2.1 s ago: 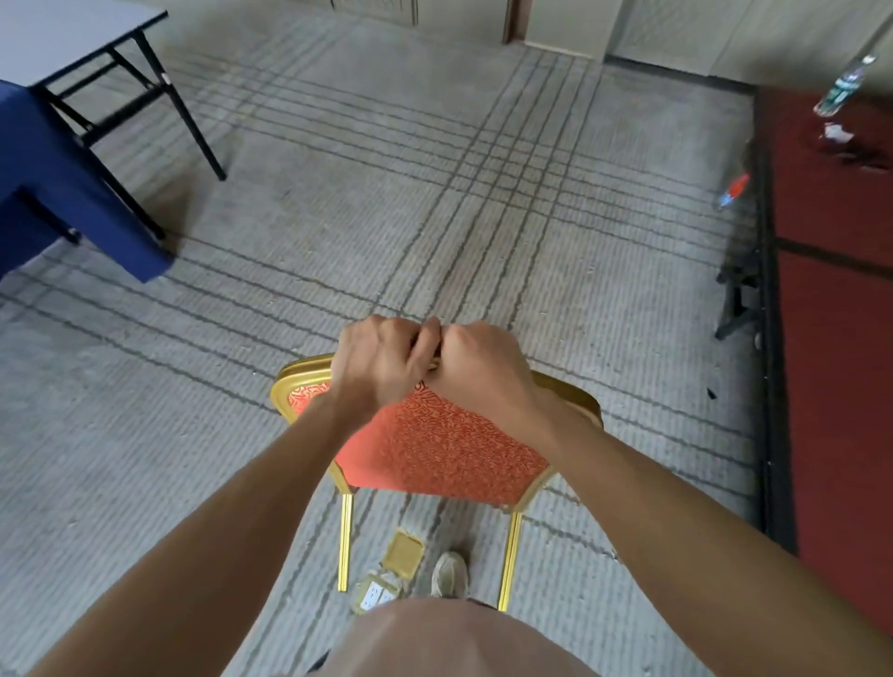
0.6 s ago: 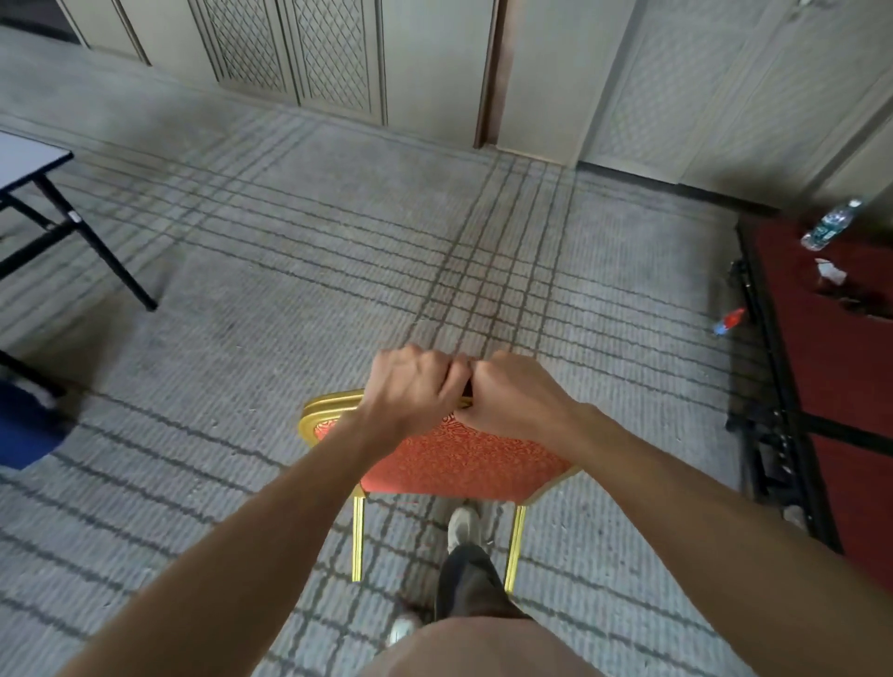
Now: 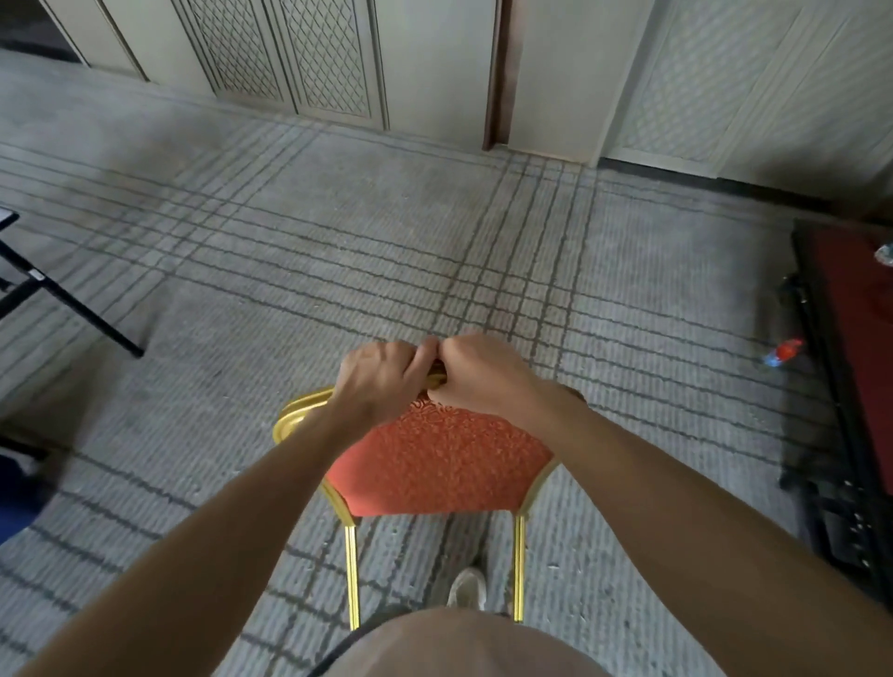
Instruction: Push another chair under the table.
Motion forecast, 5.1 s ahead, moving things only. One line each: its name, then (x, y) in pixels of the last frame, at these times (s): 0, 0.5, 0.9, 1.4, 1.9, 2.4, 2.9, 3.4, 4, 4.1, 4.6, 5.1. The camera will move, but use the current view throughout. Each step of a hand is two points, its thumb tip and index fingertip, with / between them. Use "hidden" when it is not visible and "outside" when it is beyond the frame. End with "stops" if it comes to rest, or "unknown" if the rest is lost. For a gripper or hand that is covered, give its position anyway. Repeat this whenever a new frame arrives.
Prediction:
red banquet chair with gold frame: (433, 461) (432, 323) (424, 231) (381, 148) (371, 109) (342, 74) (303, 53) (250, 11) (217, 11) (207, 7) (173, 1) outside
left hand: (432, 354)/(422, 342) (430, 220)/(419, 233) (423, 138)/(419, 159) (362, 73)/(358, 104) (355, 68)/(350, 95) (310, 24)/(307, 51) (275, 4)/(272, 24) outside outside/(191, 6) outside outside outside
right hand: (436, 372)/(452, 372) (413, 236)/(432, 243) (415, 171)/(431, 171) (360, 102)/(372, 101) (361, 90)/(368, 90) (315, 42)/(323, 50) (271, 15)/(284, 25) outside outside outside outside outside

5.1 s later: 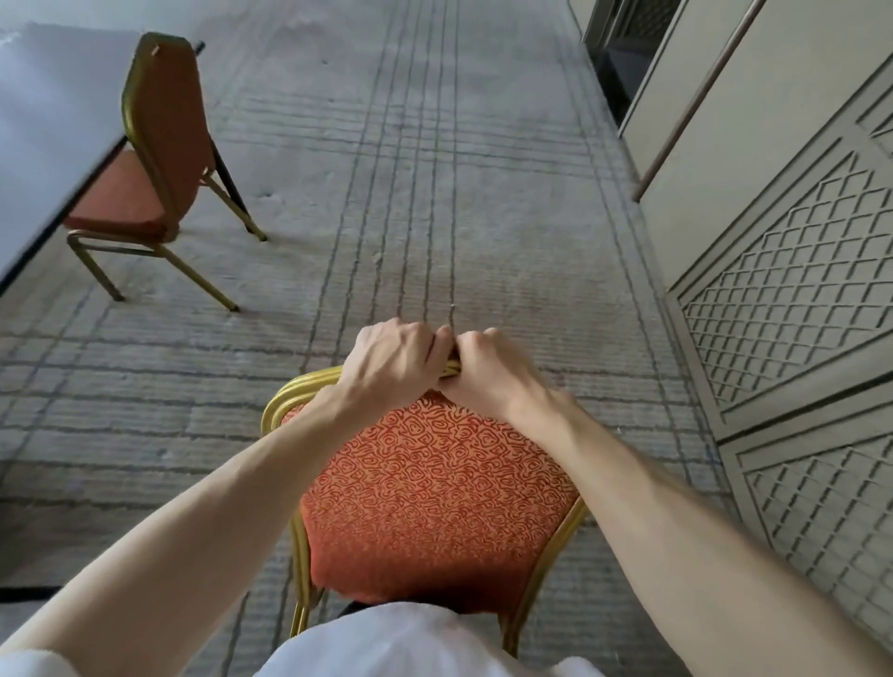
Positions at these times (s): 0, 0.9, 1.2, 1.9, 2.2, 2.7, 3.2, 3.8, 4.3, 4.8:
red banquet chair with gold frame: (426, 503) (306, 291) (315, 248) (247, 204) (189, 178) (101, 150) (84, 124) (114, 117) (98, 120) (90, 127)
left hand: (445, 324)/(418, 359) (263, 230)/(262, 281) (271, 199)/(282, 246) (150, 140)/(170, 180) (76, 117)/(107, 152) outside/(17, 117) (13, 90)/(48, 125) (37, 92)/(70, 105) (14, 87)/(52, 117) (16, 93)/(56, 120)
right hand: (428, 367)/(449, 363) (290, 260)/(302, 252) (287, 218)/(303, 218) (184, 168)/(195, 167) (114, 133)/(125, 134) (27, 108)/(27, 115) (47, 107)/(50, 110) (80, 109)/(82, 115) (62, 103)/(64, 107) (63, 111)/(57, 123)

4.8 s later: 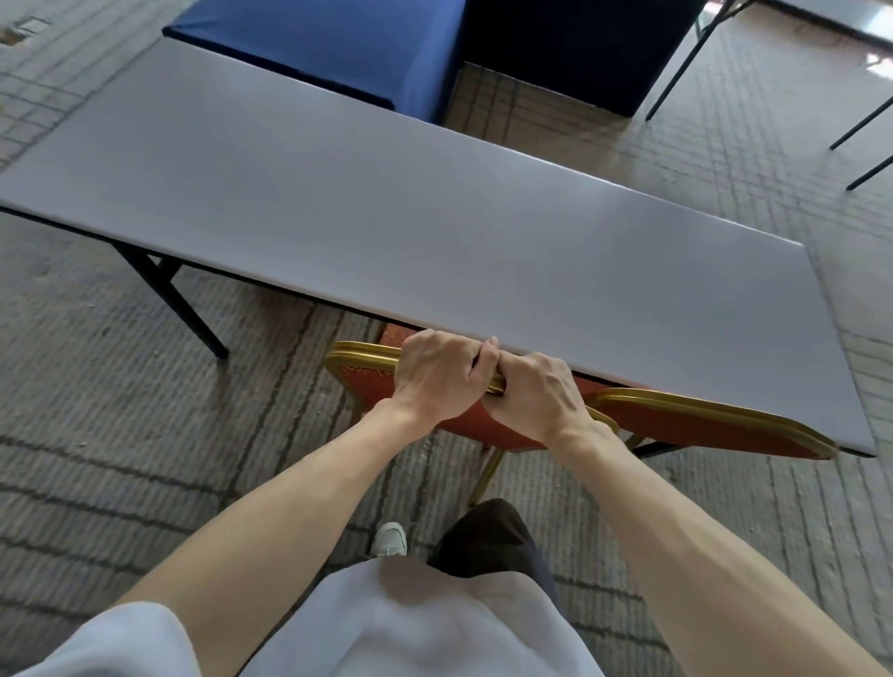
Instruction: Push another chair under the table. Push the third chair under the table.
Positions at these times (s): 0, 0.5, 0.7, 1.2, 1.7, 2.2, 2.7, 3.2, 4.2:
red banquet chair with gold frame: (467, 416) (477, 373) (475, 364) (491, 349) (444, 381) (444, 381) hidden hidden hidden
left hand: (488, 334)/(465, 377) (493, 341)/(465, 373) (492, 324)/(468, 354) (500, 311)/(474, 338) (397, 199)/(396, 215) outside outside outside outside
right hand: (484, 383)/(481, 370) (482, 386)/(488, 378) (483, 375)/(484, 357) (521, 341)/(515, 328) (412, 223)/(397, 220) outside outside outside outside

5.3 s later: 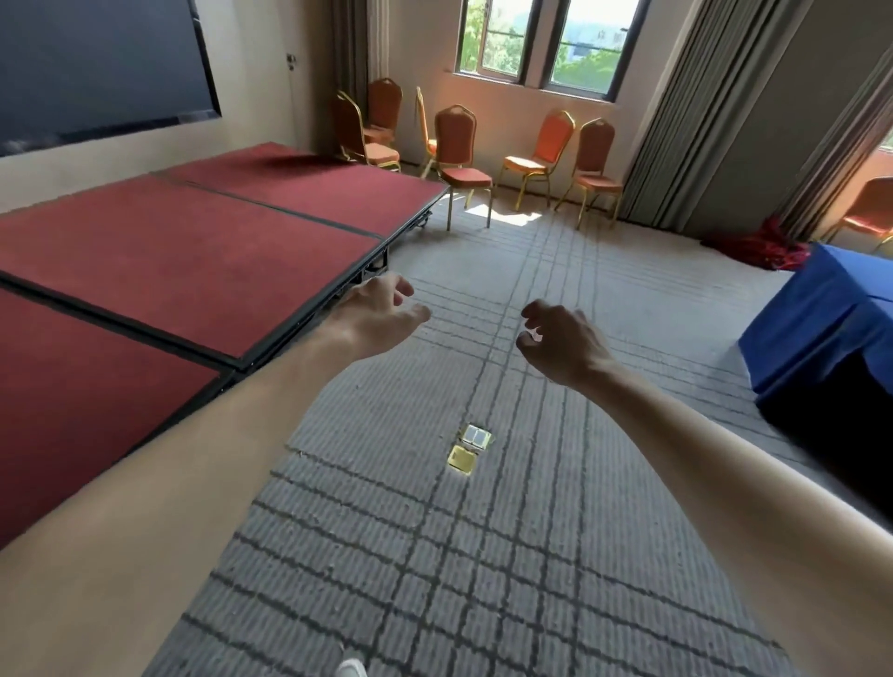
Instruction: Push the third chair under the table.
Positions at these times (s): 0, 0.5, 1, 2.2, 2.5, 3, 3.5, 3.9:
left hand: (431, 304)/(416, 292) (429, 180)/(421, 179) (444, 109)/(438, 107) (494, 92)/(490, 94) (506, 94)/(503, 96) (525, 93)/(523, 95) (538, 93)/(534, 95) (521, 90)/(517, 92)
right hand: (524, 332)/(522, 314) (479, 215)/(485, 208) (484, 149)/(489, 146) (514, 100)/(517, 106) (521, 101)/(523, 105) (538, 97)/(539, 98) (550, 95)/(550, 96) (534, 93)/(533, 93)

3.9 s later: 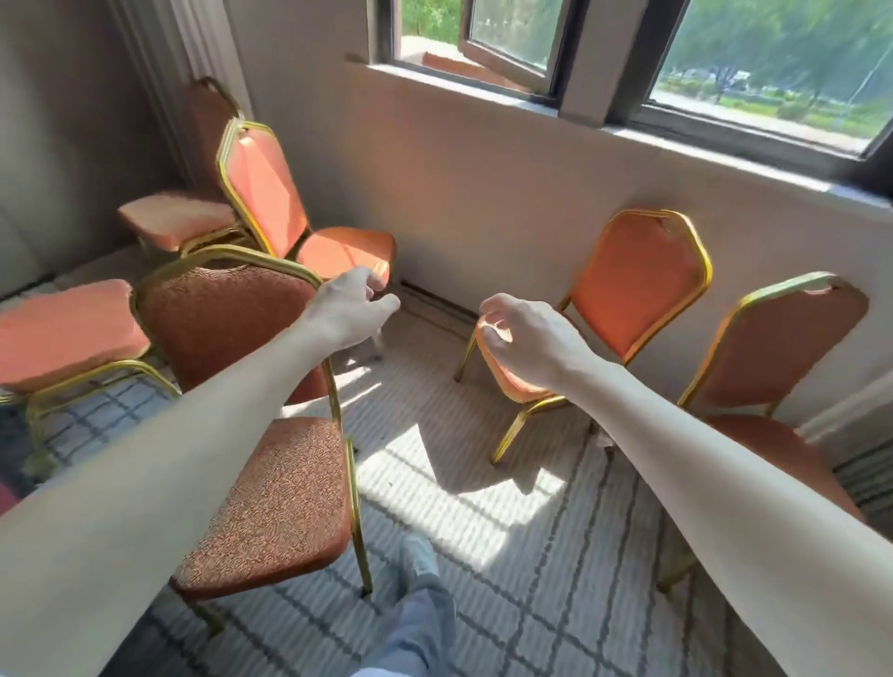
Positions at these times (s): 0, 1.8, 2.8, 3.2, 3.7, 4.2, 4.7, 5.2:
red banquet chair with gold frame: (262, 426) (262, 426) (261, 444) (254, 470) (238, 544) (228, 661) outside outside
left hand: (398, 295)/(384, 287) (199, 238)/(200, 266) (194, 263)/(192, 285) (150, 293)/(193, 315) (88, 395)/(135, 397) outside unknown
right hand: (485, 327)/(482, 310) (203, 217)/(170, 223) (182, 262)/(175, 264) (151, 286)/(133, 294) (136, 390)/(119, 407) (43, 651)/outside outside unknown

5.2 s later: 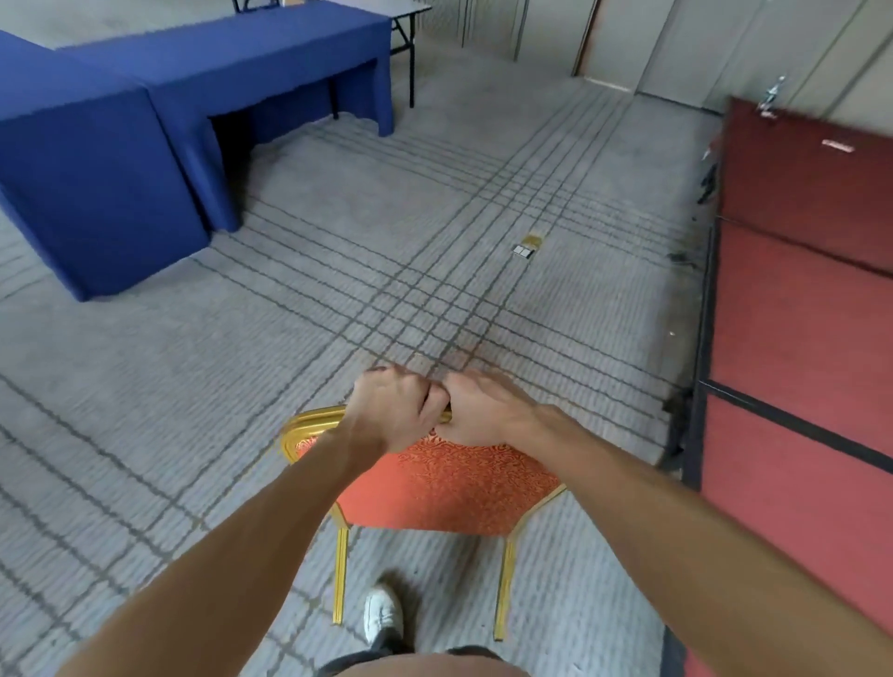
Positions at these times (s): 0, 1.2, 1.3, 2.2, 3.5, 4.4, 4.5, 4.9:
red banquet chair with gold frame: (433, 482) (484, 249) (488, 237) (507, 135) (561, 92) (575, 49) (576, 53) (588, 35)
left hand: (437, 382)/(412, 409) (493, 173)/(481, 184) (489, 172)/(485, 173) (514, 113)/(511, 118) (577, 60)/(574, 64) (585, 37)/(580, 43) (585, 42)/(582, 48) (597, 12)/(592, 22)
right hand: (438, 418)/(450, 407) (496, 189)/(500, 193) (500, 174)/(505, 178) (521, 115)/(526, 119) (572, 67)/(576, 71) (584, 48)/(586, 49) (585, 50)/(588, 50) (594, 24)/(597, 25)

